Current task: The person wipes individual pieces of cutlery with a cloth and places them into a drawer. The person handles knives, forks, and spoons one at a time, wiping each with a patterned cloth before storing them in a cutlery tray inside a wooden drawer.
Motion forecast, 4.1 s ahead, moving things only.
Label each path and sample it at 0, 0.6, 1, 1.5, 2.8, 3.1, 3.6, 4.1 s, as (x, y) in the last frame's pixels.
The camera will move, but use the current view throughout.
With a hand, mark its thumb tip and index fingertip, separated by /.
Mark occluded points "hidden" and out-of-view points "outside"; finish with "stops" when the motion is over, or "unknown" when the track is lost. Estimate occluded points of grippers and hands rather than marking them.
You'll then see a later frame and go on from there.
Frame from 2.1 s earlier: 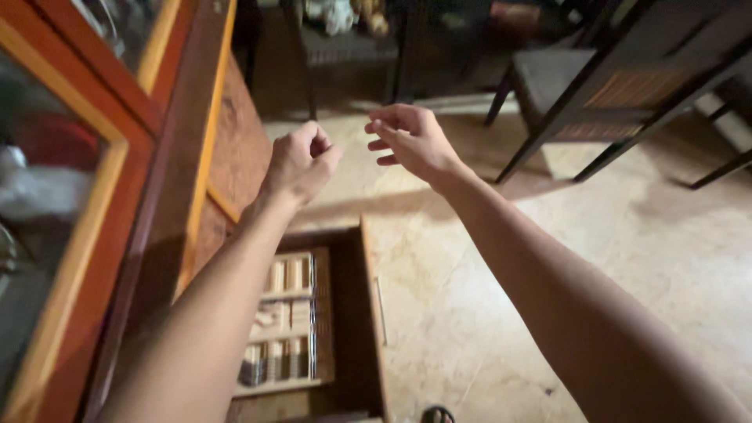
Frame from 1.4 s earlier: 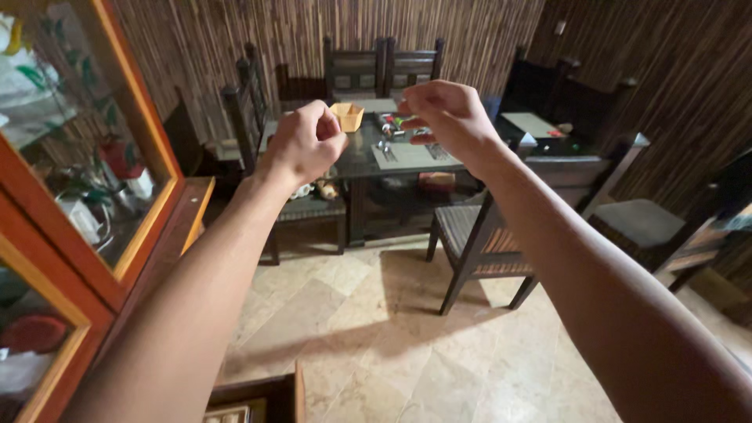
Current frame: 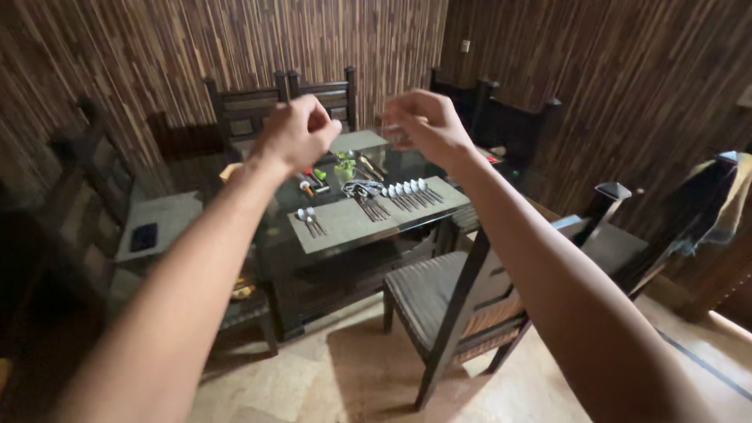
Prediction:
checkered cloth: (362, 188) (362, 188) (362, 188) (362, 188) (377, 191) (388, 176) (379, 170) (374, 169)
table knife with ornate handle: hidden hidden hidden hidden hidden (387, 237) (359, 183) (358, 170)
left hand: (334, 124)/(325, 126) (349, 106)/(342, 109) (355, 106)/(349, 108) (360, 128)/(354, 130) (381, 214)/(368, 214) (377, 216)/(371, 217) (362, 170)/(364, 163) (363, 174)/(362, 167)
right hand: (393, 111)/(387, 104) (383, 109)/(379, 106) (383, 115)/(380, 115) (384, 129)/(382, 130) (373, 187)/(370, 181) (385, 174)/(384, 171) (379, 169)/(377, 162) (370, 166)/(369, 160)

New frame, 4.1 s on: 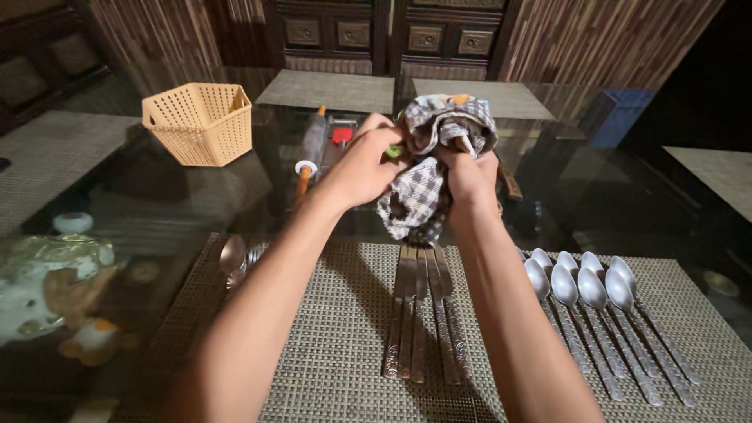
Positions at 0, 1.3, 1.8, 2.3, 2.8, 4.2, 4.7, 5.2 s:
checkered cloth: (432, 162) (511, 168) (476, 145) (488, 142) (468, 136) (482, 136) (489, 155) (493, 141)
table knife with ornate handle: (394, 150) (397, 137) (422, 140) (436, 147) (438, 132) (442, 140) (434, 143) (433, 142)
left hand: (403, 164)/(409, 144) (386, 142)/(388, 143) (407, 151)/(412, 149) (414, 151)/(429, 144) (406, 146)/(422, 139) (421, 147)/(425, 155) (427, 156)/(430, 137) (420, 149)/(424, 155)
right hand: (433, 150)/(440, 131) (521, 152)/(543, 128) (498, 150)/(504, 119) (510, 152)/(511, 112) (488, 149)/(489, 107) (501, 147)/(509, 111) (507, 140)/(513, 135) (506, 141)/(514, 107)

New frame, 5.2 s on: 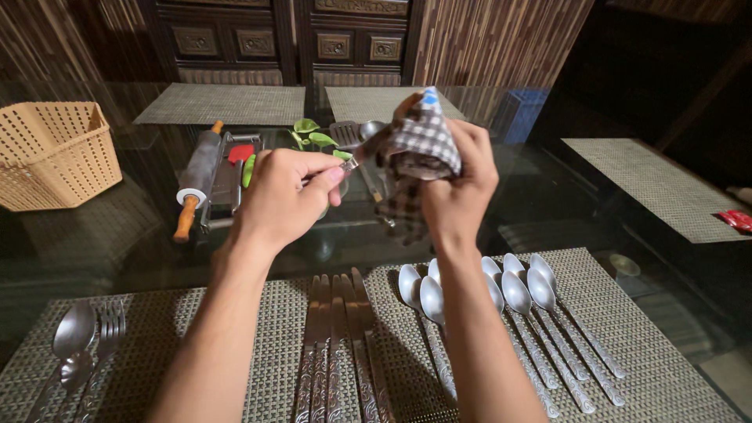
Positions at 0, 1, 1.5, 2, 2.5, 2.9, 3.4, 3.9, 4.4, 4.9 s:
checkered cloth: (416, 159) (379, 164) (411, 159) (387, 167) (354, 202) (356, 185) (353, 189) (376, 202) (369, 195) (368, 192)
table knife with ornate handle: (353, 161) (355, 158) (364, 166) (330, 129) (277, 107) (300, 129) (304, 144) (307, 127) (293, 144) (326, 137)
left hand: (338, 171)/(344, 176) (327, 180)/(333, 191) (334, 176)/(338, 184) (327, 145)/(328, 134) (287, 124)/(286, 120) (312, 161)/(318, 146) (311, 175)/(315, 152) (317, 141)/(325, 137) (307, 140)/(316, 145) (336, 149)/(345, 142)
right hand: (432, 152)/(435, 115) (403, 169)/(400, 136) (417, 150)/(430, 132) (394, 153)/(394, 150) (356, 195)/(350, 179) (365, 181)/(362, 149) (362, 189)/(356, 152) (365, 199)/(366, 173) (369, 180)/(367, 167) (358, 180)/(364, 168)

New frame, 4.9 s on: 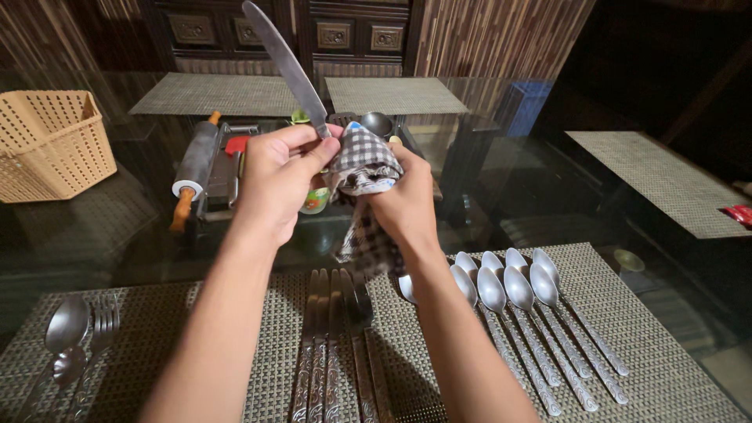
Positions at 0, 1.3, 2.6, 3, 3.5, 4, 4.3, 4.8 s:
checkered cloth: (367, 186) (370, 204) (376, 183) (401, 179) (387, 185) (349, 211) (378, 211) (357, 199)
table knife with ornate handle: (323, 129) (292, 133) (330, 145) (334, 145) (320, 158) (305, 147) (267, 141) (340, 164)
left hand: (334, 141)/(343, 135) (299, 136)/(288, 129) (334, 142)/(327, 146) (334, 144)/(318, 157) (318, 150)/(307, 135) (298, 143)/(283, 128) (254, 125)/(248, 118) (337, 174)/(342, 161)
right hand: (356, 174)/(363, 161) (365, 180)/(367, 163) (386, 141)/(389, 127) (415, 142)/(422, 129) (391, 166)/(387, 139) (349, 200)/(330, 168) (375, 192)/(363, 170) (358, 159)/(359, 147)

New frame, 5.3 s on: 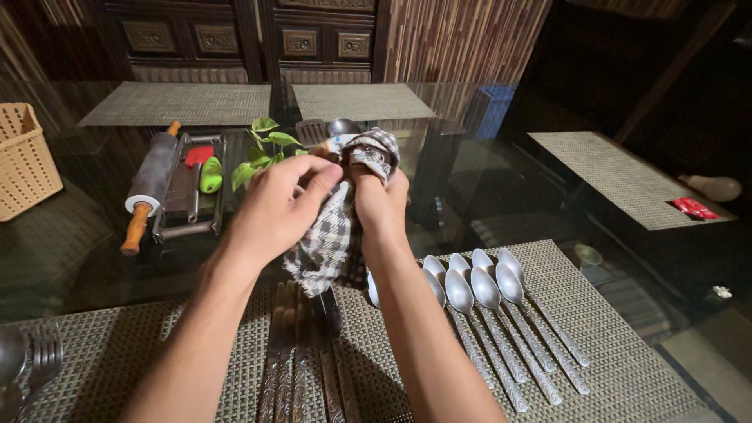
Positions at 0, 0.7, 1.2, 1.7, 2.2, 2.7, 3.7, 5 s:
checkered cloth: (338, 211) (332, 207) (356, 202) (424, 189) (333, 214) (319, 242) (356, 249) (318, 261)
table knife with ornate handle: (323, 179) (317, 186) (321, 190) (284, 161) (285, 161) (249, 159) (242, 168) (299, 197)
left hand: (332, 180)/(330, 171) (323, 184)/(322, 169) (326, 185)/(326, 172) (281, 161)/(279, 159) (282, 155)/(274, 150) (245, 146)/(236, 142) (228, 155)/(231, 159) (308, 206)/(312, 188)
right hand: (358, 165)/(354, 159) (348, 155)/(343, 145) (381, 158)/(375, 146) (448, 155)/(441, 145) (325, 182)/(316, 162) (283, 217)/(284, 198) (323, 223)/(320, 211) (357, 149)/(343, 142)

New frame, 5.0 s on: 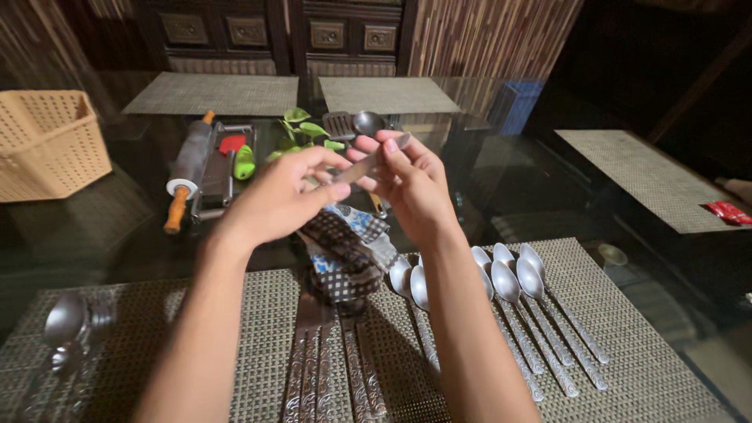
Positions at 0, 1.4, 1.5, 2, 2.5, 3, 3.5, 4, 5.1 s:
table knife with ornate handle: (334, 184) outside outside hidden hidden hidden hidden hidden hidden
left hand: (342, 194)/(346, 176) outside unknown
right hand: (392, 140)/(378, 132) outside outside unknown

